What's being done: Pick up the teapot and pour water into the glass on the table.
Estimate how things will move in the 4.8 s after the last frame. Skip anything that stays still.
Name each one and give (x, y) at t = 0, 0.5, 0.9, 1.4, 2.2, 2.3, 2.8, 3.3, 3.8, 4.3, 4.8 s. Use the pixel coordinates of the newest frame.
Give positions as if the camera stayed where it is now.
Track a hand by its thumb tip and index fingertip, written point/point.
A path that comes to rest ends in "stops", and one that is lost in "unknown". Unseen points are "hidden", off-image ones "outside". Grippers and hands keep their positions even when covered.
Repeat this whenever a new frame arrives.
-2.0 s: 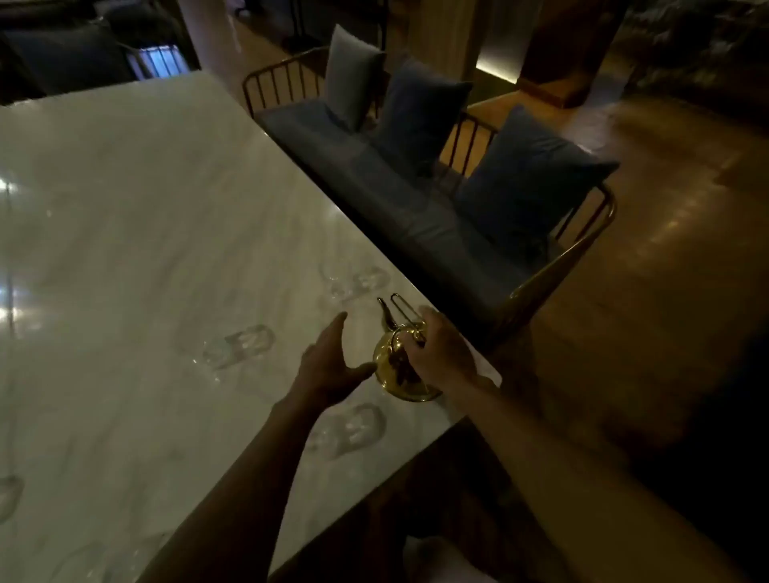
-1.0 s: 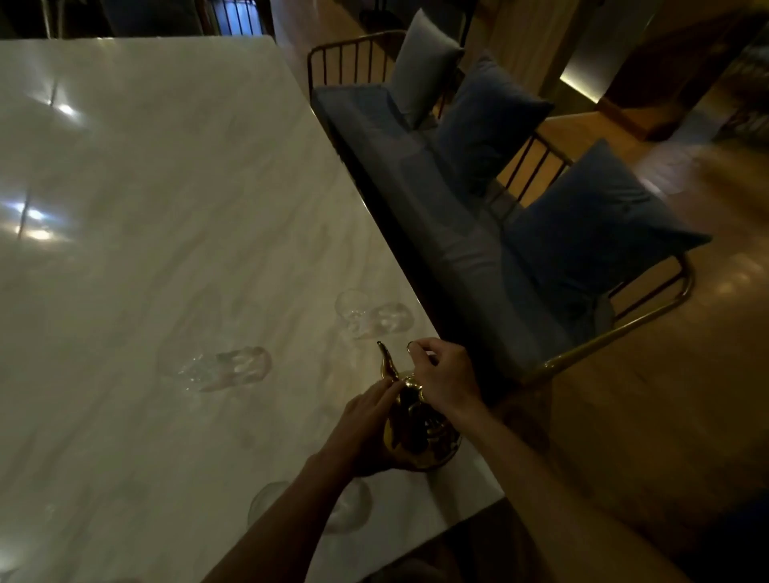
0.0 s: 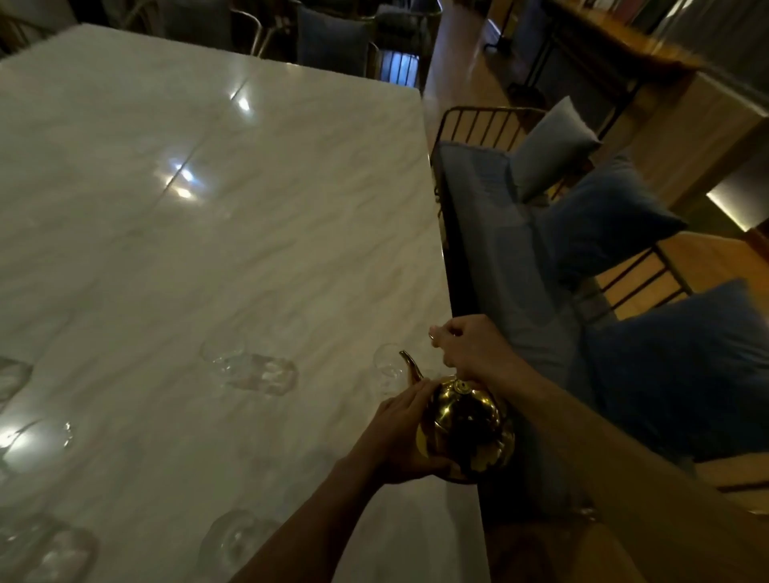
gold metal teapot: (465, 428) (472, 413) (474, 411) (475, 414) (477, 415) (478, 415) (479, 415) (481, 421) (479, 437) (438, 499) outside
left hand: (464, 465)/(446, 377) (469, 455)/(451, 372) (469, 455)/(454, 371) (467, 456)/(457, 375) (470, 456)/(458, 373) (471, 457)/(460, 375) (472, 458)/(461, 376) (476, 462)/(463, 378) (471, 468)/(461, 385) (422, 524)/(397, 427) outside/(331, 551)
right hand: (433, 326)/(429, 341) (423, 319)/(427, 337) (423, 321)/(426, 340) (424, 328)/(429, 345) (424, 327)/(429, 344) (425, 327)/(429, 345) (426, 328)/(429, 346) (431, 331)/(434, 348) (444, 339)/(440, 357) (366, 401)/(369, 425) (250, 533)/(277, 549)

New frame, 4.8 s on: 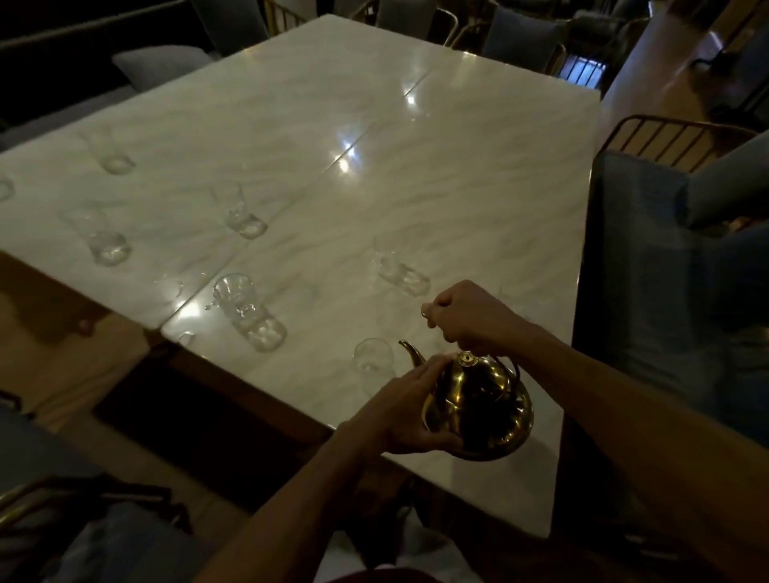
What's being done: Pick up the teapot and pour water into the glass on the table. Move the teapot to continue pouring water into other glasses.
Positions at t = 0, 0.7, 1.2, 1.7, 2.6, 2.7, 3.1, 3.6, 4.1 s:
gold metal teapot: (477, 404) (458, 409) (461, 410) (463, 415) (465, 419) (465, 420) (460, 417) (466, 364) (449, 293)
left hand: (463, 438)/(460, 353) (443, 449)/(436, 358) (443, 448)/(435, 360) (446, 452)/(441, 362) (447, 456)/(442, 365) (446, 457)/(441, 366) (445, 453)/(444, 364) (466, 384)/(453, 315) (436, 307)/(421, 258)
right hand: (425, 303)/(433, 326) (390, 316)/(406, 336) (390, 318)/(406, 338) (395, 321)/(408, 343) (397, 325)/(408, 345) (398, 326)/(409, 345) (409, 319)/(416, 338) (445, 266)/(445, 285) (418, 207)/(418, 197)

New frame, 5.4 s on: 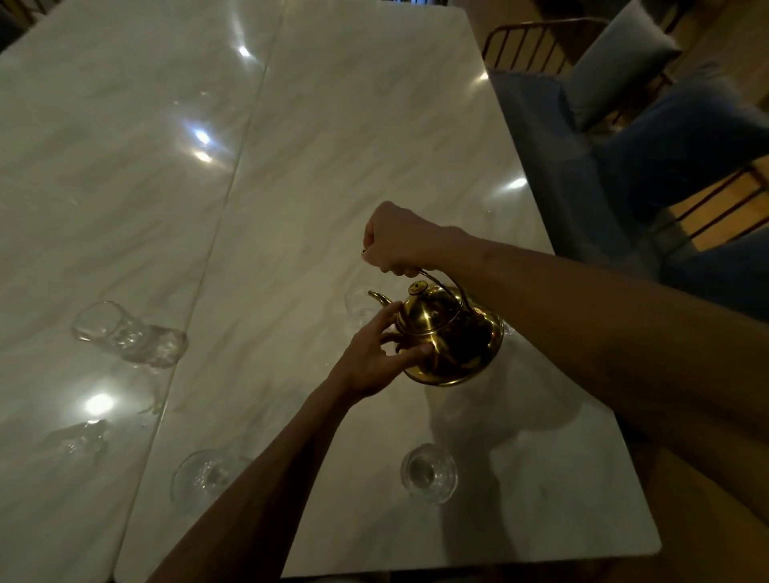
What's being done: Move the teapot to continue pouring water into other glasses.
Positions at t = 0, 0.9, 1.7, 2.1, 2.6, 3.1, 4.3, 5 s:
gold metal teapot: (446, 333) (453, 336) (461, 341) (454, 351) (429, 392) (348, 500) (311, 522) (308, 524)
left hand: (427, 345)/(404, 299) (433, 349)/(410, 304) (438, 355)/(416, 307) (434, 363)/(412, 311) (409, 406)/(382, 336) (332, 526)/(276, 451) (290, 567)/(234, 502) (285, 558)/(232, 504)
right hand: (370, 253)/(373, 254) (377, 258)/(379, 261) (382, 259)/(385, 262) (398, 260)/(397, 259) (376, 291)/(371, 276) (244, 436)/(230, 397) (164, 499)/(169, 492) (164, 497)/(166, 493)

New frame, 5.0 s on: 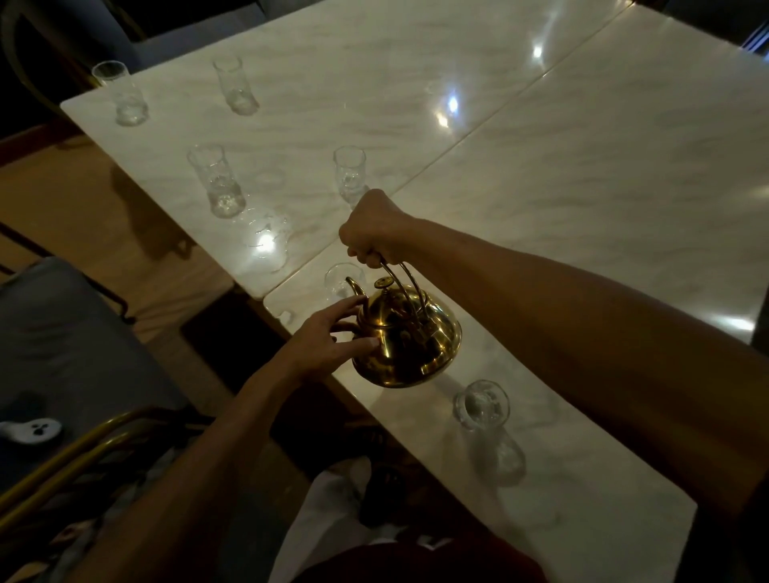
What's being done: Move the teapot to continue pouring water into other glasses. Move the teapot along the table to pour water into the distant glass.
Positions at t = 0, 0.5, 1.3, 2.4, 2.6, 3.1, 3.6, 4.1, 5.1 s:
gold metal teapot: (404, 334) (401, 334) (407, 339) (410, 337) (411, 319) (385, 213) (360, 172) (362, 166) (382, 160)
left hand: (380, 338)/(367, 292) (373, 338)/(365, 292) (376, 341)/(369, 295) (397, 355)/(376, 290) (404, 341)/(381, 269) (377, 258)/(371, 168) (344, 222)/(359, 130) (356, 210)/(364, 143) (368, 194)/(370, 134)
right hand: (358, 242)/(357, 243) (355, 240)/(358, 235) (358, 245)/(359, 243) (372, 237)/(367, 238) (380, 212)/(371, 212) (371, 109)/(382, 80) (348, 88)/(360, 69) (343, 89)/(347, 73) (364, 94)/(349, 88)

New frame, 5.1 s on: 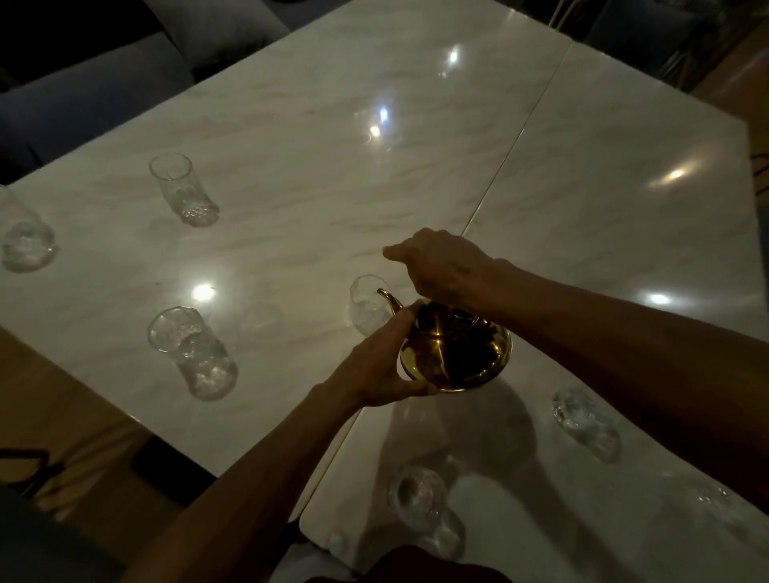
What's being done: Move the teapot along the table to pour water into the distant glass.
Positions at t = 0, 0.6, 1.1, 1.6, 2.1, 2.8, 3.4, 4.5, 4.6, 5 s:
gold metal teapot: (454, 344) (457, 336) (459, 334) (460, 331) (463, 330) (459, 339) (445, 369) (263, 375) (253, 371) (235, 370)
left hand: (439, 386)/(422, 297) (443, 378)/(423, 293) (445, 376)/(423, 293) (448, 375)/(421, 291) (449, 374)/(424, 290) (445, 383)/(427, 297) (425, 405)/(423, 310) (261, 422)/(236, 327) (253, 419)/(228, 327) (227, 417)/(204, 329)
right hand: (419, 259)/(390, 245) (409, 260)/(381, 241) (386, 282)/(384, 249) (380, 251)/(388, 257) (380, 255)/(380, 252) (390, 254)/(391, 252) (398, 258)/(399, 254) (164, 296)/(176, 289) (155, 295)/(168, 288) (152, 298)/(117, 281)

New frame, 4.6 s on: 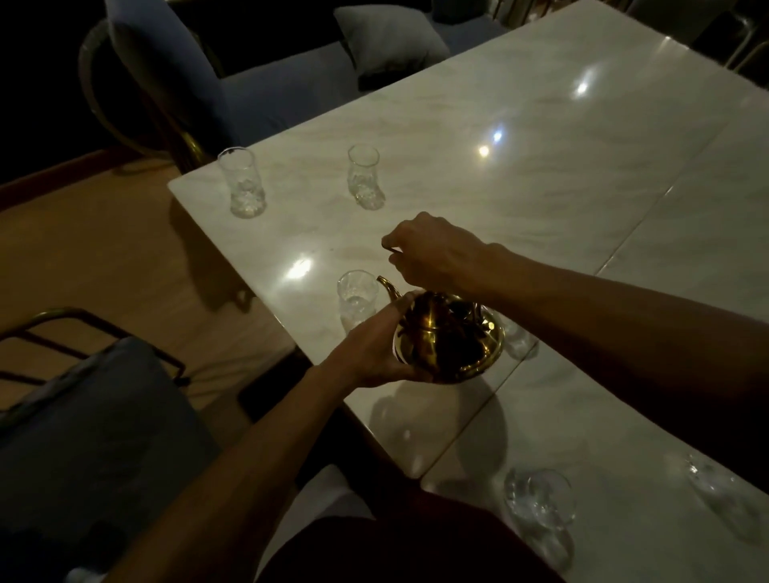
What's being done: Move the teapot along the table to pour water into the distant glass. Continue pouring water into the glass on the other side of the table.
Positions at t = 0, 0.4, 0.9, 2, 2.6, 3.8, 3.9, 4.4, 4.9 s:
gold metal teapot: (447, 334) (433, 330) (430, 331) (433, 334) (432, 331) (446, 319) (446, 298) (422, 154) (400, 148)
left hand: (436, 374)/(426, 294) (417, 366)/(409, 290) (414, 369)/(403, 293) (412, 372)/(403, 292) (409, 366)/(404, 291) (420, 350)/(423, 265) (417, 327)/(426, 244) (399, 186)/(414, 114) (379, 173)/(397, 122)
right hand: (394, 253)/(397, 251) (386, 256)/(359, 237) (380, 257)/(359, 241) (386, 257)/(367, 239) (383, 255)/(363, 238) (427, 233)/(395, 200) (425, 211)/(401, 169) (401, 49)/(401, 16) (374, 71)/(374, 60)

